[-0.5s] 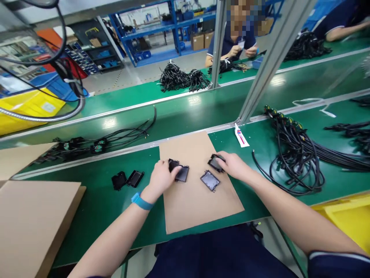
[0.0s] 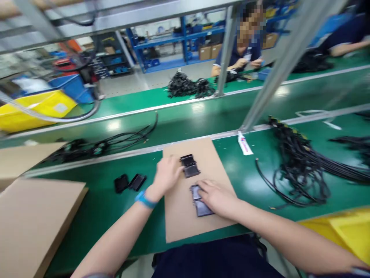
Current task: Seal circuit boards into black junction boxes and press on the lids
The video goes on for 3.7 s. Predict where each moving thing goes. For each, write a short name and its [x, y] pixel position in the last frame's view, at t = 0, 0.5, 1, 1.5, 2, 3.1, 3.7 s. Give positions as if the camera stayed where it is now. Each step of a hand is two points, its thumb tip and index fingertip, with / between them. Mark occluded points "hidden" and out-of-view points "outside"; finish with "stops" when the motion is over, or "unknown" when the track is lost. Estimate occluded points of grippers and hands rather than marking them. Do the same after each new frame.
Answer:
black junction box: [137, 182] [152, 161] [184, 149] stops
black junction box: [197, 192] [191, 182] stops
black junction box: [203, 208] [199, 198] stops
left hand: [181, 168]/[178, 157] [157, 164]/[154, 158] [190, 151]/[187, 148] [275, 142]/[260, 126] [265, 157]/[253, 160] [260, 160]/[250, 166] [271, 172]/[257, 179]
right hand: [200, 198]/[195, 193] [270, 127]/[281, 124] [293, 129]/[295, 125] [304, 166]/[312, 146] [293, 161]/[284, 158] [269, 179]/[274, 178] [296, 201]/[285, 191]

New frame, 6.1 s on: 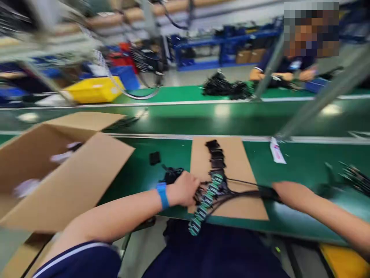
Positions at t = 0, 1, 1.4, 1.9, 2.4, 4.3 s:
green circuit board with black cables: hidden [215, 169] [216, 180] [208, 154] [210, 127] [223, 138]
green circuit board with black cables: hidden [208, 188] [204, 195] [212, 199] [216, 194] [212, 152]
green circuit board with black cables: hidden hidden hidden [206, 209] [210, 205] [218, 195]
green circuit board with black cables: hidden hidden hidden [199, 217] [203, 212] [208, 207]
green circuit board with black cables: hidden hidden hidden [190, 229] [195, 223] [198, 219]
left hand: [198, 202]/[198, 187] [223, 181]/[219, 177] [214, 189]/[215, 187] [210, 152]/[209, 152] [208, 130]/[201, 126] [188, 147]/[191, 146]
right hand: [273, 195]/[274, 195] [246, 187]/[246, 188] [250, 198]/[252, 195] [269, 186]/[270, 189] [272, 171]/[276, 184] [326, 165]/[313, 169]

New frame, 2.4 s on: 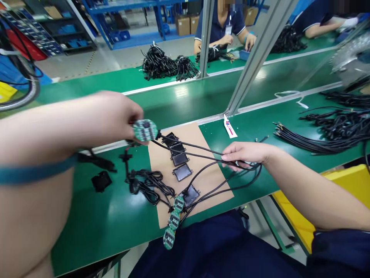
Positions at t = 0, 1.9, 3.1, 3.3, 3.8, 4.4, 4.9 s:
green circuit board with black cables: [145, 130] [171, 134] [173, 136] [170, 136] [171, 137] stops
green circuit board with black cables: [179, 203] [167, 151] [176, 154] [176, 154] [176, 154] [177, 151] [177, 151]
green circuit board with black cables: [175, 219] [181, 201] stops
green circuit board with black cables: [172, 227] [176, 217] stops
left hand: [144, 133]/[135, 129] [138, 155]/[144, 151] [169, 136]/[170, 138] [164, 136]/[167, 136] [160, 144]/[169, 140] [178, 149]/[173, 150] [185, 214]/[183, 200]
right hand: [222, 160]/[229, 168] [260, 138]/[252, 142] [189, 138]/[192, 142] [189, 136]/[189, 139] [191, 136]/[192, 137] [188, 146]/[189, 147] [204, 193]/[208, 191]

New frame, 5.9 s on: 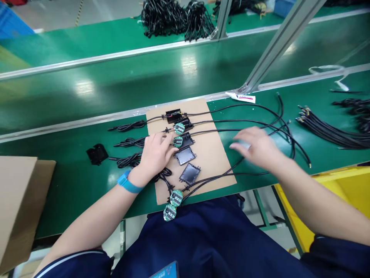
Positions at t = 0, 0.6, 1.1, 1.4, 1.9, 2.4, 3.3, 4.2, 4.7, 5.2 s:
green circuit board with black cables: [176, 198] [178, 199] [169, 192] [172, 179] [178, 163] [171, 163] [167, 154] stops
green circuit board with black cables: [169, 212] [169, 212] [169, 212] [172, 208] [172, 202] [173, 204] [190, 193] [178, 198] [178, 187] [174, 192]
left hand: [177, 149]/[175, 140] [182, 203]/[187, 192] [167, 195]/[164, 191] [173, 180]/[169, 176] [178, 161]/[176, 160] [173, 164]/[171, 163] unknown
right hand: [231, 145]/[234, 140] [204, 180]/[208, 182] [211, 180]/[207, 178] [233, 151]/[234, 155] [210, 157]/[212, 156] [177, 214]/[176, 186] [190, 188]/[206, 189] [194, 191]/[196, 189] unknown

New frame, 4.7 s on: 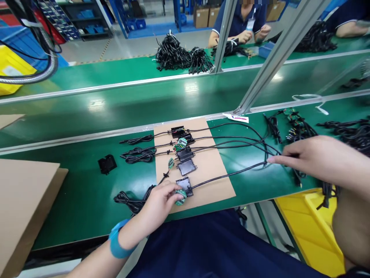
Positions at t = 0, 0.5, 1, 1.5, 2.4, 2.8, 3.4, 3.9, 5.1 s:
green circuit board with black cables: [171, 164] [170, 162] [184, 168] [185, 165] [185, 164] [182, 165] stops
green circuit board with black cables: [180, 196] [176, 202] stops
white glue tube: [238, 118] [238, 118] [238, 118] [238, 118] [238, 118] [238, 118] [238, 118] [238, 118] [189, 140]
left hand: [180, 195]/[181, 192] [173, 165]/[170, 169] [184, 168]/[179, 165] [150, 192]/[146, 184] [146, 182]/[147, 176] [163, 156]/[164, 154] [183, 152]/[178, 153] [180, 147]/[172, 150] [203, 155]/[193, 160]

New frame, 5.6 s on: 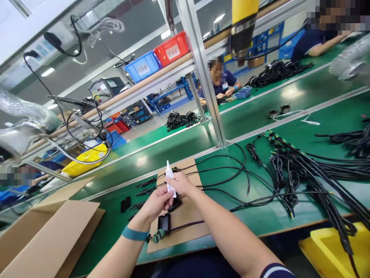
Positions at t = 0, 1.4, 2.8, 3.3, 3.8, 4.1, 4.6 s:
white glue tube: [170, 180] [199, 163] [204, 155] [193, 158] [191, 152] [190, 161] [190, 164]
left hand: [176, 191]/[173, 197] [169, 171]/[170, 172] [171, 171]/[173, 170] [170, 171]/[172, 166] [166, 174]/[168, 173] stops
right hand: [166, 179]/[171, 186] [187, 160]/[189, 163] [176, 157]/[180, 158] [170, 159]/[174, 162] [165, 159]/[169, 160] [168, 164]/[170, 166] [169, 164]/[172, 167]

